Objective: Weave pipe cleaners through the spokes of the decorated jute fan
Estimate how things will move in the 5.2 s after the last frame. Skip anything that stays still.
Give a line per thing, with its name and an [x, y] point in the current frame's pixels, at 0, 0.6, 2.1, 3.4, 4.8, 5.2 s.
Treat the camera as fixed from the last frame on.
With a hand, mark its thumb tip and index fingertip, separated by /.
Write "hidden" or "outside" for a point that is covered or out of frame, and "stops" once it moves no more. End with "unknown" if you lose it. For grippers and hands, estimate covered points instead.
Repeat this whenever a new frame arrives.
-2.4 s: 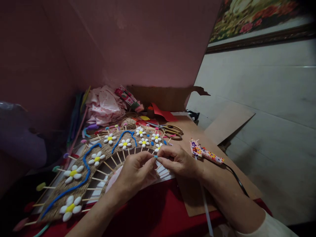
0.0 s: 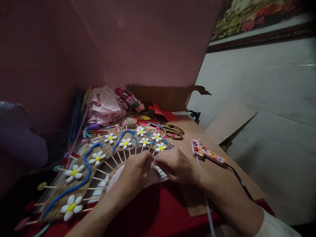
left hand: [152, 159]/[153, 167] [152, 159]/[153, 166] [155, 155]/[156, 160] [154, 151]/[151, 155] [154, 157]/[155, 158] [154, 155]/[152, 157]
right hand: [157, 165]/[159, 169] [155, 160]/[154, 166] [155, 156]/[156, 162] [157, 155]/[155, 159] [157, 157]/[156, 162] [154, 156]/[154, 161]

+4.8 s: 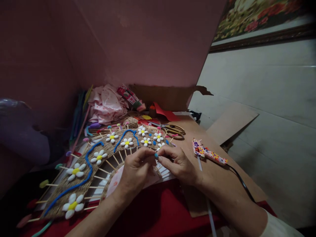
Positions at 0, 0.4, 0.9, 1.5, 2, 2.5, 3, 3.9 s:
left hand: [155, 157]/[157, 158] [155, 155]/[153, 157] [156, 156]/[157, 158] [161, 155]/[157, 159] [159, 157]/[158, 159] [157, 151]/[154, 153] [155, 156]/[157, 156] [154, 155]/[154, 154]

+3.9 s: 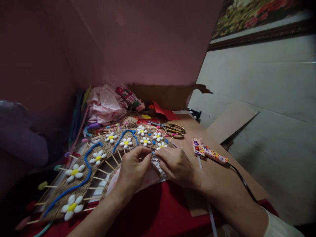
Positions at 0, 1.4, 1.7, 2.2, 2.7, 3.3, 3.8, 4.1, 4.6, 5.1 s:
small teal pipe cleaner coil: [153, 153] [153, 160] [153, 161] [152, 159] [154, 153] [155, 152] [155, 153] [155, 150] [155, 152] [155, 157]
left hand: [154, 154]/[154, 154] [158, 159]/[152, 161] [157, 160]/[151, 161] [157, 158]/[151, 156] [159, 154]/[157, 158] [155, 158]/[159, 158] [155, 156]/[157, 160] [156, 151]/[156, 154] [154, 154]/[156, 158] [155, 160]/[153, 168]
right hand: [157, 160]/[155, 160] [157, 162]/[154, 165] [156, 161]/[153, 163] [154, 159]/[154, 161] [156, 153]/[157, 154] [159, 155]/[159, 158] [159, 154]/[157, 158] [157, 153]/[155, 154] [157, 155]/[158, 159] [157, 159]/[161, 164]

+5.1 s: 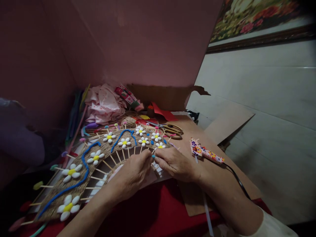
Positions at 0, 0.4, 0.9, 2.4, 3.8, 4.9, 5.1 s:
left hand: [153, 160]/[151, 168] [153, 161]/[152, 169] [152, 159]/[150, 168] [152, 159]/[151, 168] [158, 159]/[154, 158] [155, 153]/[153, 150] [155, 154]/[152, 149]
right hand: [155, 159]/[159, 164] [156, 160]/[160, 165] [155, 159]/[159, 165] [155, 159]/[158, 165] [156, 158]/[159, 165] [193, 133]/[188, 137] [209, 152]/[201, 146]

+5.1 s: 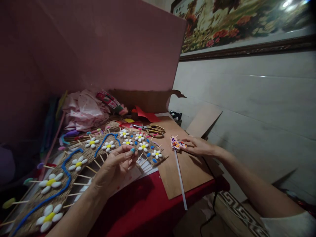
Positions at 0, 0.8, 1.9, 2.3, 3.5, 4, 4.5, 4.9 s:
small teal pipe cleaner coil: [133, 150] [135, 152] [139, 158] stops
floral hot glue gun: [181, 145] hidden [168, 165] [167, 164] [166, 164] [168, 162] [166, 162] [168, 159]
left hand: [135, 152]/[133, 149] [136, 154]/[135, 152] [141, 159]/[141, 160] [140, 160]/[142, 159] [140, 161]/[143, 160] stops

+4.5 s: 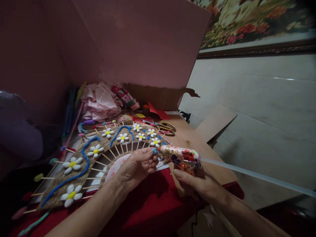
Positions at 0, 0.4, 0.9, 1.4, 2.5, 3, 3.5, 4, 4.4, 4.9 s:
small teal pipe cleaner coil: [155, 151] [155, 152] [156, 153] [155, 152] [161, 129] [159, 111] [151, 116] [152, 118] stops
floral hot glue gun: [183, 158] [186, 155] [186, 155] [198, 137] [197, 144] stops
decorated jute fan: [106, 146] [106, 146] [106, 146] [106, 146] [106, 146] [117, 144] [120, 138] stops
left hand: [157, 154]/[157, 155] [156, 154]/[156, 156] [157, 155]/[157, 155] [157, 153]/[156, 156] [163, 130]/[162, 131] [163, 111]/[158, 111] [154, 117]/[151, 116] [153, 121]/[151, 120] stops
right hand: [174, 170]/[181, 184] [176, 167]/[184, 180] [176, 168]/[179, 178] [197, 142]/[196, 140] [172, 134]/[170, 139] [161, 137]/[157, 136] [157, 130]/[150, 131] stops

